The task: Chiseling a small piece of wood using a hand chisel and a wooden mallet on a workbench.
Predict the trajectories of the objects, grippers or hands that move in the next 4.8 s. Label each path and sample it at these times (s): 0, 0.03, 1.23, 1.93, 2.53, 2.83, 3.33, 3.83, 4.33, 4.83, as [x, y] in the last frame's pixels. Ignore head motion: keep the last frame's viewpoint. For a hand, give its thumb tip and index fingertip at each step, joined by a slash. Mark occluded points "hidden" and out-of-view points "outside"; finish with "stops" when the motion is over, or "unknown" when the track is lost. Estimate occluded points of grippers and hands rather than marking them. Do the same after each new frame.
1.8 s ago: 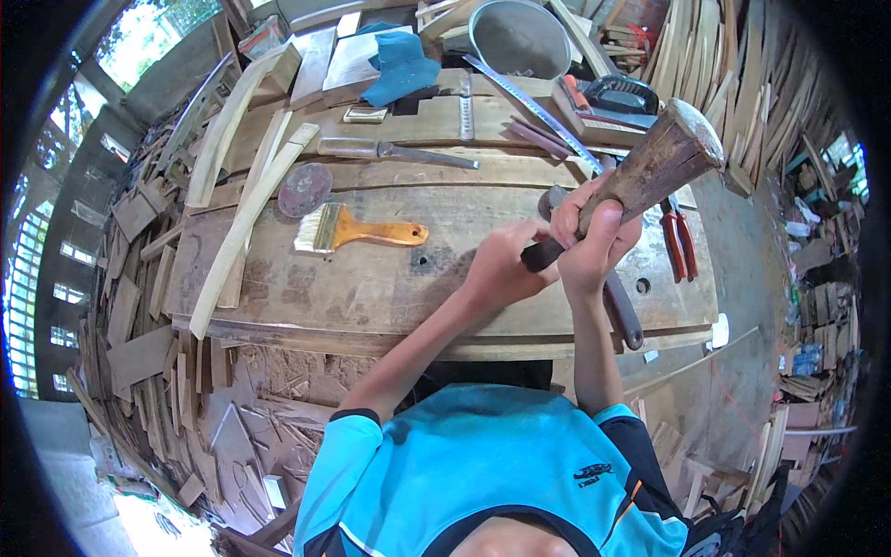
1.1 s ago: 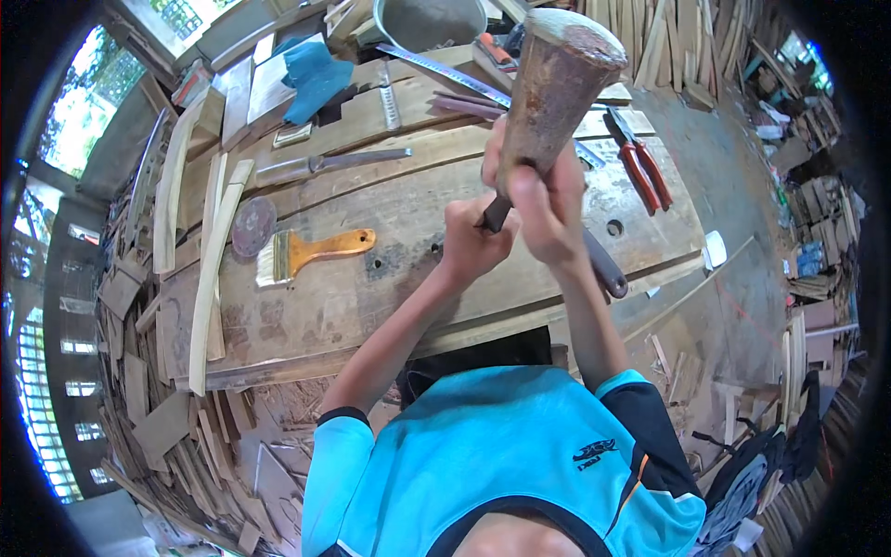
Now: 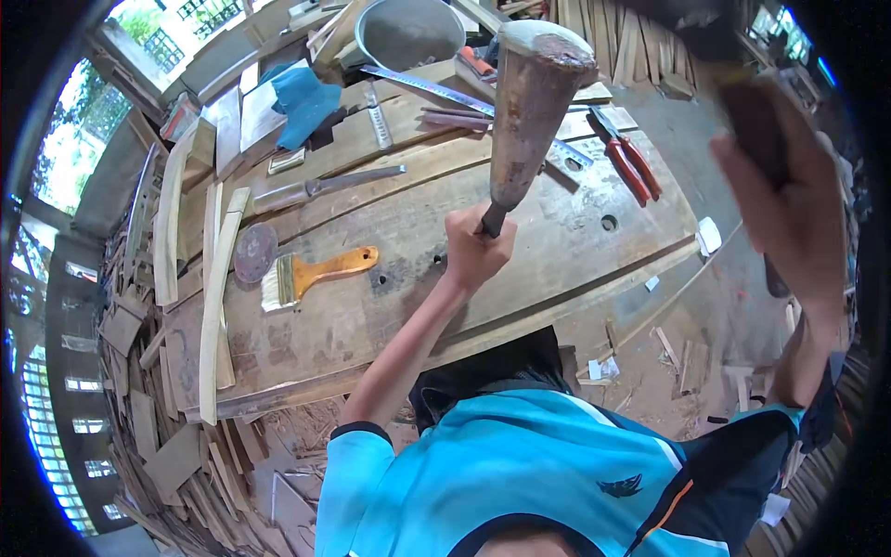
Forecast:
large wooden-handled chisel: [521, 146] [521, 145] [524, 150] [323, 228] [389, 161] [456, 186] [501, 205] [550, 224] [614, 229] [592, 223]
adjustable wrench: [745, 104] [724, 111] [802, 159] [759, 237] [593, 223] [555, 204] [544, 196] [507, 196] stops
left hand: [504, 221]/[489, 234] [503, 221]/[489, 235] [508, 223]/[495, 236] [420, 211]/[419, 242] [418, 229]/[414, 247] [453, 260]/[446, 268] [491, 286]/[490, 283] [510, 318]/[509, 288] [467, 306]/[463, 265] [471, 308]/[461, 268]
right hand: [734, 119]/[731, 71] [725, 121]/[723, 66] [773, 139]/[780, 131] [754, 154]/[764, 212] [593, 232]/[599, 223] [549, 212]/[556, 198] [545, 210]/[548, 188] [597, 170]/[556, 142] [717, 220]/[646, 136] [694, 232]/[618, 132]

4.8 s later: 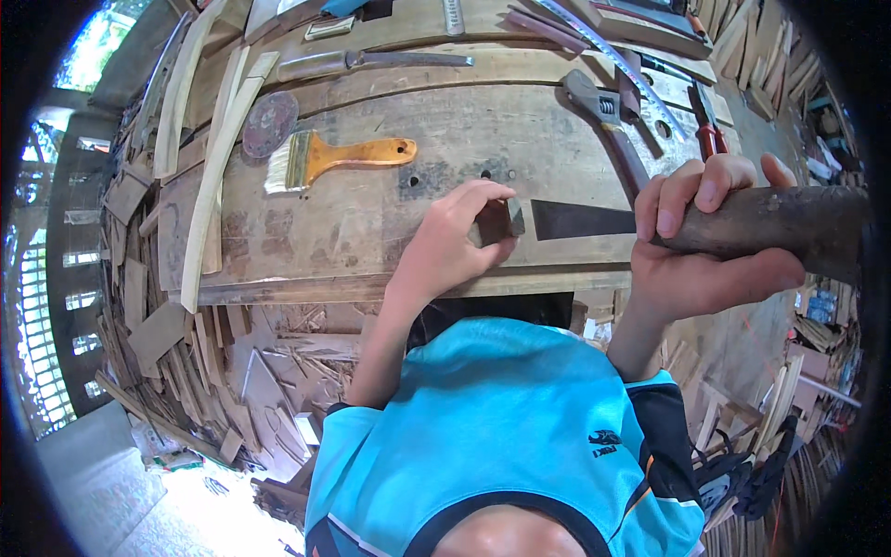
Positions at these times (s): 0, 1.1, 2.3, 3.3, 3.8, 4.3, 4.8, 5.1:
large wooden-handled chisel: [703, 223] [685, 184] [671, 151] [690, 223] [702, 248] [699, 254] [721, 277] [705, 236]
small wood block: [501, 220] [499, 219] [503, 196] [517, 193] [512, 190] [514, 192] [525, 178] [520, 180]
left hand: [509, 243]/[512, 195] [510, 239]/[513, 197] [518, 216]/[517, 171] [534, 212]/[528, 172] [527, 210]/[523, 174] [533, 210]/[524, 175] [537, 204]/[526, 163] [537, 200]/[523, 162]
right hand: [798, 304]/[769, 143] [785, 245]/[701, 93] [731, 222]/[675, 92] [709, 192]/[738, 175] [719, 211]/[748, 184] [699, 226]/[726, 198] [737, 243]/[752, 209] [702, 220]/[701, 197]

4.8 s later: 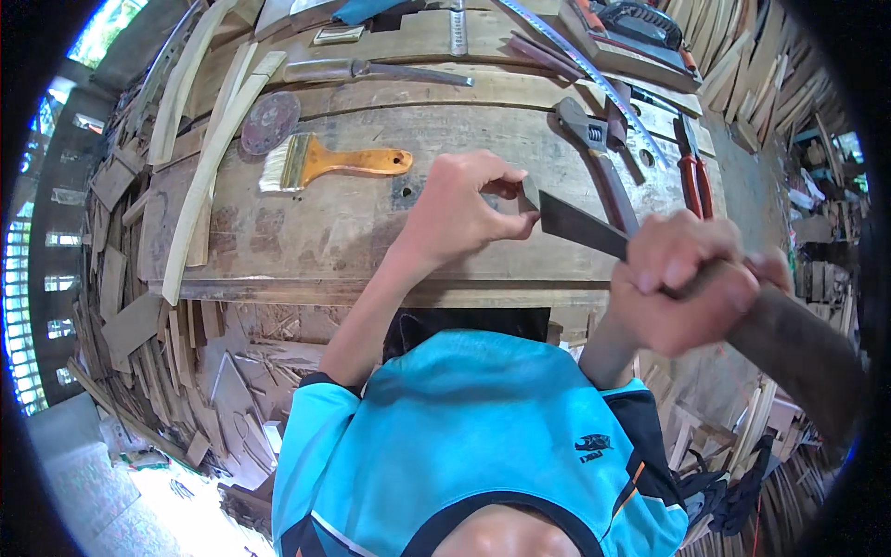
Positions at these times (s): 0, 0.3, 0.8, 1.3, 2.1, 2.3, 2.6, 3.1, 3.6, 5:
large wooden-handled chisel: [696, 285] [681, 250] [703, 295] [681, 258] [675, 238] [682, 247] [711, 275] [712, 256] [710, 232] [671, 183]
small wood block: [514, 196] [509, 198] [523, 199] [513, 209] [513, 207] [515, 204] [524, 195] [526, 191] [517, 202] [489, 212]
left hand: [523, 222]/[516, 182] [523, 218]/[513, 181] [533, 225]/[520, 190] [528, 231]/[512, 200] [530, 228]/[512, 195] [527, 226]/[516, 195] [536, 220]/[525, 181] [530, 219]/[516, 185] [521, 218]/[525, 181] [498, 232]/[501, 187]
right hand: [710, 255]/[725, 226] [679, 236]/[679, 215] [658, 215]/[689, 219] [648, 212]/[689, 232] [645, 186]/[665, 210] [635, 203]/[676, 212] [684, 227]/[724, 233] [668, 189]/[716, 193] [717, 194]/[741, 190] [647, 136]/[663, 135]

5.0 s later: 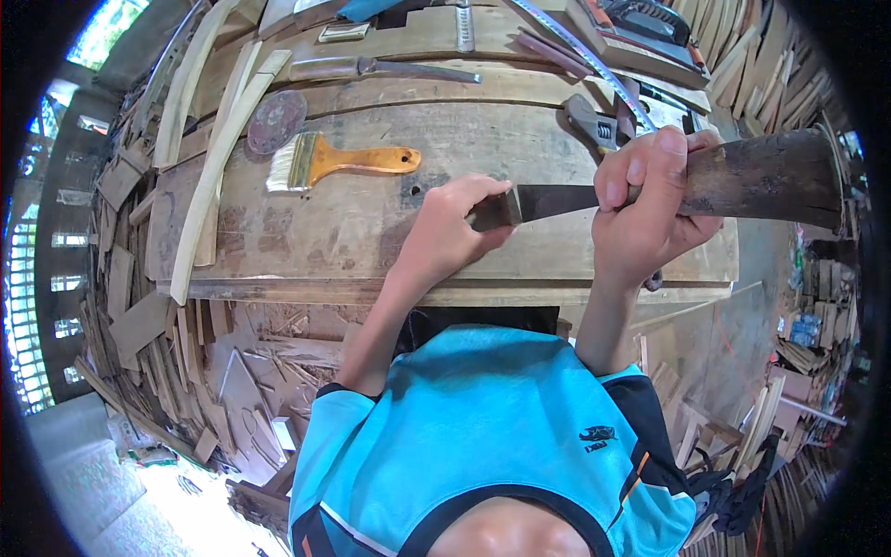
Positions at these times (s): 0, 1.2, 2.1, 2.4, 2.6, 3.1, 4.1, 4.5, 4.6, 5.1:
large wooden-handled chisel: [682, 185] [659, 160] [646, 150] [598, 136] [601, 123] [605, 131] [613, 126] [617, 125] [618, 126] [610, 123]
adjustable wrench: [606, 150] [606, 150] [606, 150] [624, 192] [616, 202] hidden hidden hidden [842, 274] hidden
left hand: [508, 230]/[510, 185] [508, 230]/[509, 186] [559, 207]/[536, 205] [546, 202]/[524, 202] [545, 199]/[522, 199] [546, 199]/[524, 199] [549, 198]/[527, 200] [550, 198]/[530, 200] [550, 191]/[524, 204] [550, 199]/[527, 200]
right hand: [658, 137]/[674, 136] [605, 117]/[632, 128] [653, 154]/[664, 121] [619, 188]/[643, 177] [608, 202]/[626, 194] unknown

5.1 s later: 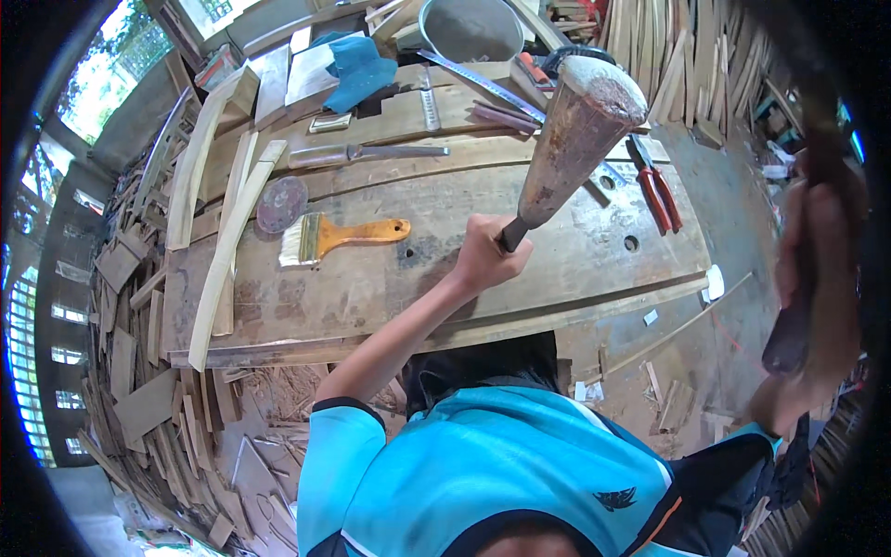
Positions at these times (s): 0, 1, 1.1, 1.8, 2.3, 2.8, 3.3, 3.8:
large wooden-handled chisel: [557, 164] [560, 170] [559, 172] [417, 126] [444, 147] [523, 154] [525, 169] [423, 137]
adjustable wrench: [821, 181] [819, 196] [818, 209] [777, 186] [736, 163] [754, 118] [679, 163] [608, 210]
left hand: [522, 241]/[502, 245] [522, 241]/[502, 246] [522, 241]/[501, 247] [488, 199]/[496, 201] [499, 212]/[517, 188] [509, 223]/[535, 201] [509, 223]/[533, 205] [489, 201]/[506, 185]
right hand: [795, 190]/[782, 173] [775, 226]/[769, 176] [780, 225]/[780, 172] [779, 198]/[768, 161] [738, 197]/[721, 161] [743, 166]/[730, 100] [702, 200]/[688, 151] [590, 219]/[609, 221]

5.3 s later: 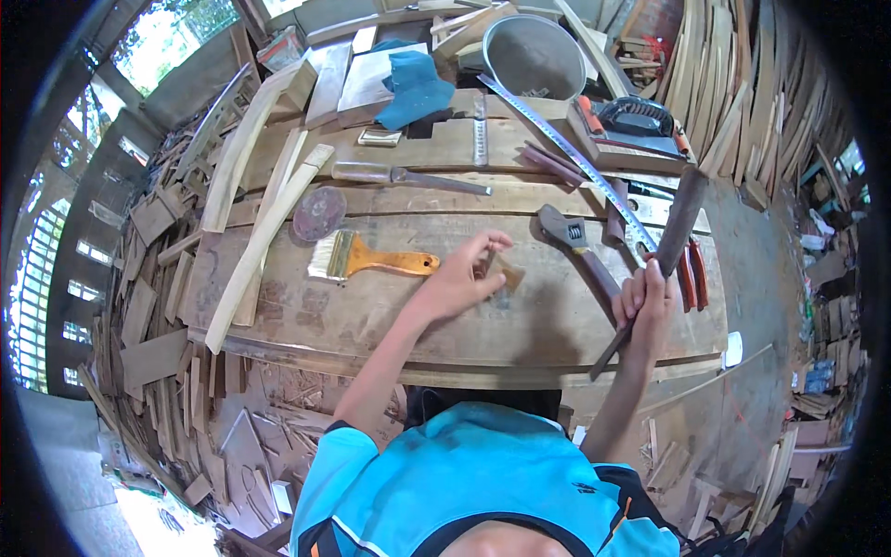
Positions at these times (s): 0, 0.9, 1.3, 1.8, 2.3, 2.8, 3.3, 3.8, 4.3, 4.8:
large wooden-handled chisel: [659, 272] [623, 280] [621, 287] [632, 272] [633, 272] [632, 274] [630, 278] [627, 283] [625, 287] [624, 292]
small wood block: [510, 274] [449, 197] [501, 298] [495, 333] [503, 328] [513, 335] stops
thin wood slice: [486, 262] [485, 204] stops
left hand: [501, 280]/[506, 257] [437, 181]/[442, 174] [508, 310]/[511, 290] [499, 341]/[518, 306] [503, 343]/[517, 306] [515, 351]/[527, 314] stops
right hand: [657, 260]/[642, 257] [616, 269]/[615, 291] [618, 276]/[613, 287] [641, 255]/[626, 253] [620, 255]/[614, 253] [603, 263]/[598, 256] [586, 271]/[584, 271] [587, 277]/[587, 275] [583, 278]/[585, 278] [567, 288]/[581, 291]

